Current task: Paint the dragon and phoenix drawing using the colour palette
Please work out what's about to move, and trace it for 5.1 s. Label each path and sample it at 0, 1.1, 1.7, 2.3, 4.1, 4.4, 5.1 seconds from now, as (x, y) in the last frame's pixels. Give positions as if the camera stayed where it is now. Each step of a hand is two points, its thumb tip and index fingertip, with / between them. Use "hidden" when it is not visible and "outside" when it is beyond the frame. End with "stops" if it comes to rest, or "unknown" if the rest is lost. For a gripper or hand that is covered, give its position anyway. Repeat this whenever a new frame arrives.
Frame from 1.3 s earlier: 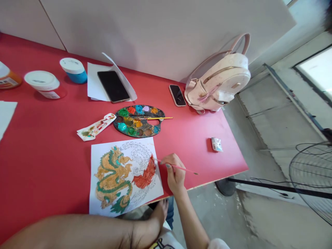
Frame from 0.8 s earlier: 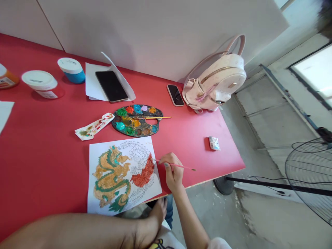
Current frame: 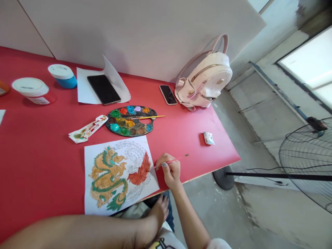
pink paintbrush: (170, 161) (167, 166) (169, 164) (166, 167) (142, 121) (144, 121) (176, 155)
right hand: (163, 163)/(156, 171) (163, 165)/(157, 173) (163, 163)/(155, 171) (154, 157)/(147, 158) (140, 120)/(134, 122) (142, 119)/(136, 122) (173, 152)/(168, 156)

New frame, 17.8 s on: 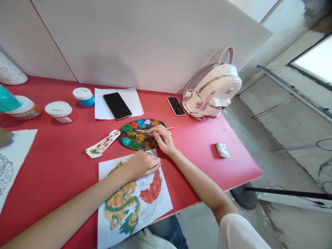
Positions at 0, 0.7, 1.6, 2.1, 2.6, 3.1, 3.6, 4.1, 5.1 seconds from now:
pink paintbrush: (155, 133) (154, 133) (195, 178) (186, 187) (187, 186) (184, 187) (186, 187) (188, 186) (184, 188)
right hand: (154, 131)/(148, 135) (153, 131)/(146, 134) (196, 173)/(188, 181) (178, 180)/(173, 192) (177, 179)/(172, 190) (176, 179)/(171, 192) (176, 179)/(170, 190) (178, 177)/(170, 187) (175, 181)/(167, 191)

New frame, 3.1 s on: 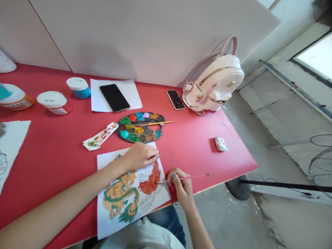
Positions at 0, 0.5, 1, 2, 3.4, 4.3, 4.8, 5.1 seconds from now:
right hand: (174, 171)/(169, 183) (174, 171)/(168, 182) (176, 170)/(168, 178) (173, 173)/(165, 183) (173, 172)/(163, 180) (172, 174)/(161, 181) (176, 170)/(165, 178) (174, 172)/(164, 179)

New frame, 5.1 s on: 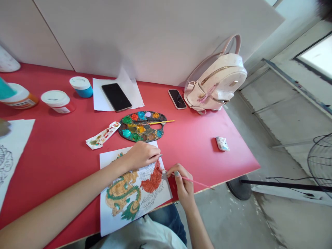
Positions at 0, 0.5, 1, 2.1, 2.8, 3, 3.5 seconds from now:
pink paintbrush: (187, 178) (186, 181) (185, 182) (180, 172) (174, 147) (174, 148) (183, 137)
dragon and phoenix drawing sheet: (134, 185) (134, 185) (134, 185) (135, 184) (147, 175) stops
left hand: (158, 154)/(150, 159) (158, 155)/(151, 159) (158, 154)/(151, 159) (129, 167)/(137, 155) (141, 158)/(147, 148) (143, 159)/(151, 152) (160, 149)/(154, 150)
right hand: (176, 170)/(166, 177) (175, 173)/(165, 179) (173, 174)/(163, 180) (173, 164)/(164, 161) (167, 143)/(161, 141) (167, 144)/(162, 141) (175, 131)/(167, 131)

